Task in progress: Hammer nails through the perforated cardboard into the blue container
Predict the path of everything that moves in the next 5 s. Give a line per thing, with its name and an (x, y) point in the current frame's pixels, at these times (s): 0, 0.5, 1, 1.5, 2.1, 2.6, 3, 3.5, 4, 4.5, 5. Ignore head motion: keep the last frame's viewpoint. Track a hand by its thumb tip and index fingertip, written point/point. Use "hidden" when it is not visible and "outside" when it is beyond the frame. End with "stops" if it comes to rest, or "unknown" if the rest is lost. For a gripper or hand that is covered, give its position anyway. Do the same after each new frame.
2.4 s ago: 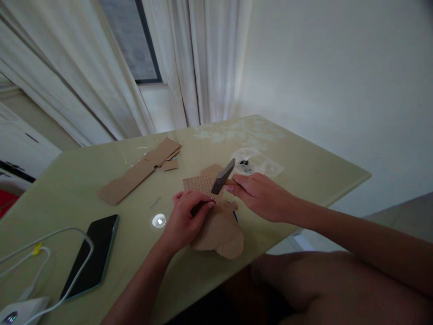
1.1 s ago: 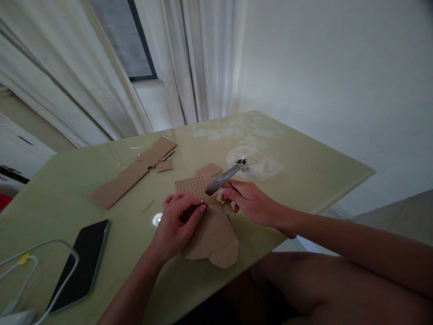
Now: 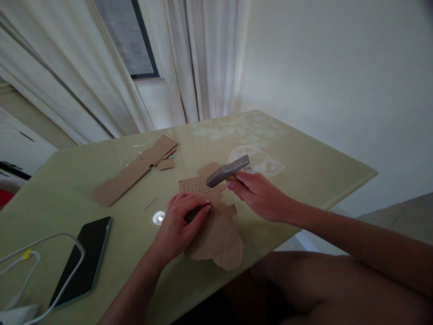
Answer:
hammer with wooden handle: (231, 175) (221, 187) (220, 188) (221, 186) (219, 195) (221, 193) (221, 193) (233, 177) (246, 182) (249, 183) (246, 180)
small steel nail: (151, 203) (151, 203) (151, 203) (151, 203) (151, 203) (151, 203) (151, 203) (155, 200) (158, 198) (161, 196) (170, 183)
left hand: (209, 207)/(211, 208) (210, 208)/(213, 211) (210, 208)/(214, 211) (209, 210)/(214, 212) (213, 214)/(215, 213) (217, 222)/(217, 207) (218, 222)/(216, 204) (177, 188)/(177, 183) (146, 200)/(148, 202) (157, 197)/(156, 199) (170, 182)/(173, 179)
right hand: (226, 182)/(225, 190) (220, 195)/(230, 199) (220, 196)/(230, 200) (220, 197)/(229, 200) (221, 201)/(230, 204) (220, 202)/(226, 204) (221, 202)/(226, 203) (233, 183)/(239, 189) (247, 185)/(253, 194) (250, 188)/(256, 197) (246, 185)/(252, 194)

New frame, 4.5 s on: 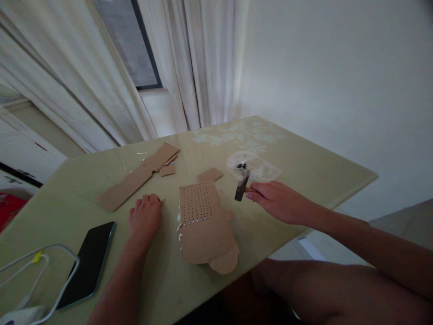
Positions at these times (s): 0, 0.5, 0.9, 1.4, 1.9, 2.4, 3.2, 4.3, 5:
hammer with wooden handle: (246, 188) (242, 184) (239, 188) (239, 191) (239, 192) (232, 190) (225, 188) (224, 192) (224, 193)
small steel nail: (162, 201) (169, 188) (206, 204) (208, 209) (209, 209) (212, 211) stops
left hand: (158, 202)/(158, 204) (170, 187)/(173, 184) (210, 205)/(209, 207) (209, 210)/(212, 213) (209, 212)/(213, 213) (211, 214)/(215, 215) (211, 215)/(216, 217) stops
right hand: (247, 192)/(253, 201) (242, 189)/(249, 199) (236, 193)/(241, 200) (238, 195)/(239, 200) (236, 197)/(238, 203) (229, 197)/(238, 205) (223, 199)/(229, 204) (223, 201)/(230, 206) (223, 201)/(233, 205)

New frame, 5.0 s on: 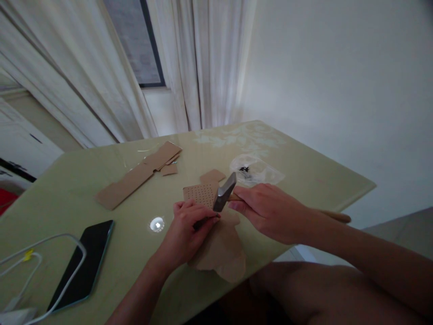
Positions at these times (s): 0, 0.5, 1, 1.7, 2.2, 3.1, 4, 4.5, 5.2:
hammer with wooden handle: (229, 195) (229, 195) (226, 204) (224, 208) (225, 202) (211, 209) (226, 208) (217, 209) (206, 220)
left hand: (216, 217)/(219, 222) (215, 218)/(219, 222) (218, 221)/(219, 218) (222, 229)/(215, 196) (219, 223)/(215, 197) (198, 208)/(200, 205) (201, 210)/(204, 216) (201, 210)/(205, 213) (201, 211)/(208, 215)
right hand: (229, 203)/(237, 208) (229, 205)/(236, 209) (228, 209)/(237, 212) (228, 213)/(234, 213) (226, 208)/(233, 208) (213, 217)/(224, 217) (227, 213)/(237, 216) (217, 217)/(224, 218) (208, 226)/(220, 223)

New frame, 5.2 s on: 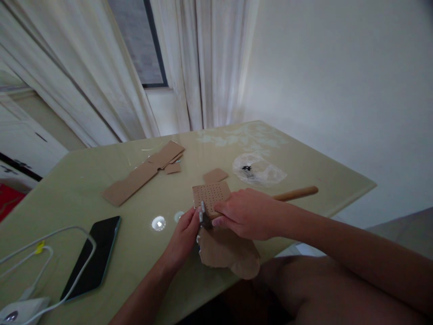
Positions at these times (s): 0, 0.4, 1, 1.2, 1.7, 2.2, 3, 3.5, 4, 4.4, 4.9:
hammer with wooden handle: (210, 216) (227, 209) (241, 176) (230, 209) (226, 206) (231, 184) (224, 171) (219, 174) (219, 177) (217, 176) (214, 174)
perforated cardboard sheet: (221, 227) (221, 227) (222, 225) (221, 227) (222, 227) (222, 226) (211, 217) (196, 199) (186, 194) (197, 194) (199, 188)
left hand: (206, 207)/(212, 212) (206, 206)/(211, 214) (206, 207)/(208, 219) (207, 207)/(210, 219) (206, 205)/(212, 220) (206, 207)/(210, 216) (192, 205)/(196, 213) (178, 201)/(181, 195) (172, 199)/(174, 196) (178, 197)/(186, 194) (184, 203)/(187, 199)
right hand: (213, 221)/(224, 219) (230, 214)/(239, 215) (240, 183)/(241, 190) (237, 210)/(232, 206) (229, 211)/(231, 211) (231, 188)/(230, 192) (227, 175)/(224, 173) (224, 182)/(220, 178) (223, 177)/(222, 173) (210, 192)/(204, 178) (207, 187)/(207, 192)

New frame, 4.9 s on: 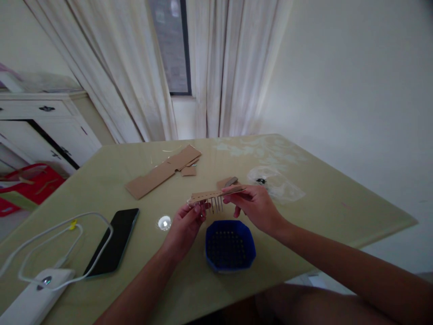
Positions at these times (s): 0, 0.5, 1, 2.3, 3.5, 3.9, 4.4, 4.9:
perforated cardboard sheet: (216, 194) (213, 196) (216, 200) (223, 202) (219, 204) (218, 203) (217, 203) (226, 192)
small steel nail: hidden hidden hidden (200, 213) (197, 212) (194, 212) (194, 214) (185, 214)
left hand: (200, 206)/(202, 203) (202, 205)/(202, 205) (211, 214)/(205, 208) (205, 217)/(202, 212) (195, 212)/(199, 215) (198, 212)/(200, 210) (196, 214)/(201, 215) (197, 205)/(197, 195)
right hand: (224, 194)/(223, 199) (224, 196)/(220, 195) (232, 203)/(220, 191) (227, 209)/(227, 198) (221, 207)/(223, 195) (220, 205)/(222, 193) (219, 205)/(220, 195) (225, 196)/(229, 190)

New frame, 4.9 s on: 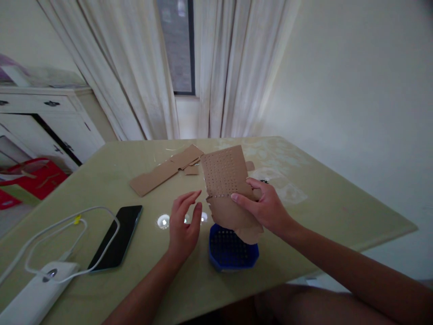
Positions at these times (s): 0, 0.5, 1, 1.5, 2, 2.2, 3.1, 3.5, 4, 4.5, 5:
perforated cardboard sheet: (231, 191) (231, 192) (236, 187) (234, 190) (225, 202) (226, 201) (219, 206) (220, 208) (229, 195) (227, 198) (230, 194)
small steel nail: (190, 212) (182, 213) (181, 197) stops
small steel nail: hidden hidden hidden hidden hidden hidden (197, 217) (198, 217) (189, 210) (191, 210) (171, 195)
left hand: (201, 204)/(202, 194) (188, 205)/(191, 204) (182, 198)/(182, 198) (182, 195)/(182, 196) (206, 212)/(207, 214) (206, 214)/(205, 215) (205, 216)/(201, 224) (202, 216)/(203, 220) (199, 205)/(199, 202) (194, 206)/(197, 207) (171, 196)/(171, 198)
right hand: (230, 195)/(233, 190) (230, 193)/(234, 188) (237, 188)/(240, 180) (236, 190)/(236, 182) (230, 201)/(230, 189) (231, 200)/(230, 189) (227, 205)/(223, 195) (226, 207)/(223, 198) (230, 201)/(235, 196) (227, 203)/(231, 199) (231, 196)/(234, 192)

